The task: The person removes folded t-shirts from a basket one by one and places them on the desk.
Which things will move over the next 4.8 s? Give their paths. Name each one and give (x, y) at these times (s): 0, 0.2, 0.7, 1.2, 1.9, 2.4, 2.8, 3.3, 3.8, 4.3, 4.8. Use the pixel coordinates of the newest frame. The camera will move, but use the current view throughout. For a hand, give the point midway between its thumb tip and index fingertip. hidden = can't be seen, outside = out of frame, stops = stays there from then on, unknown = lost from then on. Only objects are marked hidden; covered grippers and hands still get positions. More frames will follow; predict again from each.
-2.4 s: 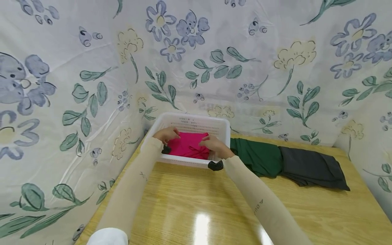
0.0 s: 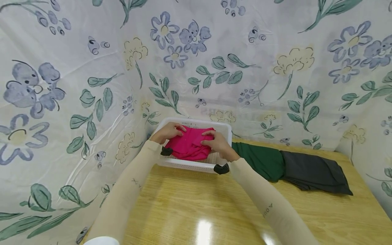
folded pink t-shirt: (190, 144) (192, 143) (198, 143) (207, 145) (223, 148) (237, 153) (249, 160) (264, 172) (276, 186) (283, 194) (283, 198)
left hand: (175, 132) (176, 132) (181, 133) (189, 134) (203, 138) (215, 143) (225, 149) (242, 160) (252, 174) (257, 182) (254, 187)
right hand: (191, 138) (193, 137) (200, 137) (210, 139) (227, 143) (241, 148) (253, 156) (268, 169) (277, 181) (283, 188) (283, 192)

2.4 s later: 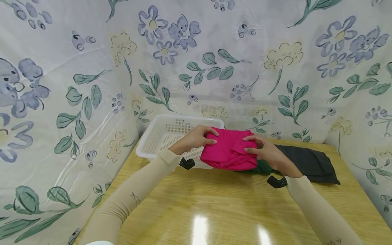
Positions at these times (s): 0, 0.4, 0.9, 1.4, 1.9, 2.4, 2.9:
folded pink t-shirt: (229, 149) (241, 155) (256, 166) (268, 179) (274, 188) (274, 191) (273, 191)
left hand: (207, 139) (218, 145) (234, 155) (244, 169) (249, 177) (247, 182) (244, 183)
right hand: (233, 144) (245, 151) (259, 164) (269, 174) (274, 181) (274, 185) (273, 185)

